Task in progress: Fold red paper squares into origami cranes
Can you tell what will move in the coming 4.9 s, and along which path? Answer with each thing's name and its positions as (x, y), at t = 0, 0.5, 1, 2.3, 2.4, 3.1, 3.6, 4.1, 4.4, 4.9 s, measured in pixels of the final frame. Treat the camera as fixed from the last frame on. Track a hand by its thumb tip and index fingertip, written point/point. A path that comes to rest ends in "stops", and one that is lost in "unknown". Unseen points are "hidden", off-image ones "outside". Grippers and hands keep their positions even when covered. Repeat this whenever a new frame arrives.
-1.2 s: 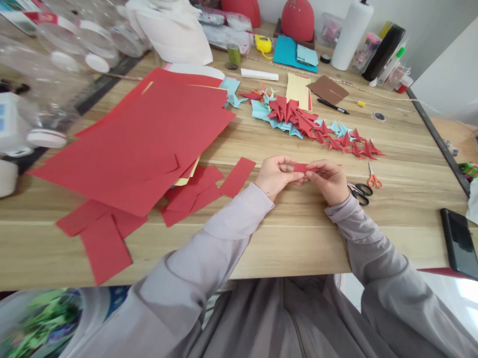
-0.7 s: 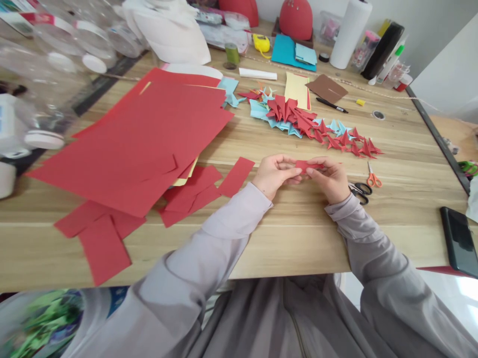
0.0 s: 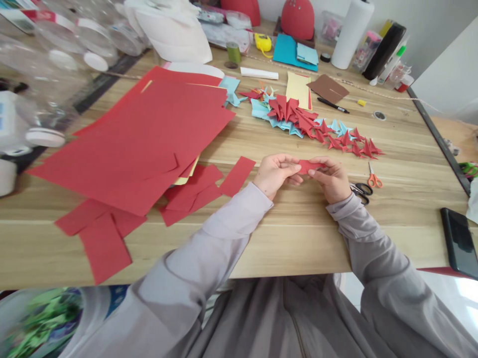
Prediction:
small folded red paper piece: (308, 167) (304, 169) (304, 170) (301, 158) (298, 155) (305, 163) stops
left hand: (306, 168)/(299, 163) (305, 163)/(299, 163) (308, 172)/(301, 165) (297, 167)/(297, 157) (300, 164)/(293, 154) (310, 169)/(312, 156) (306, 162)/(304, 159) (307, 164)/(303, 161) (309, 166)/(307, 162) (311, 169)/(308, 163)
right hand: (307, 172)/(309, 162) (307, 170)/(312, 165) (308, 168)/(311, 166) (314, 169)/(306, 153) (312, 167)/(308, 154) (314, 169)/(311, 166) (304, 174)/(307, 167) (303, 172)/(303, 170) (307, 169)/(307, 170) (307, 169)/(310, 170)

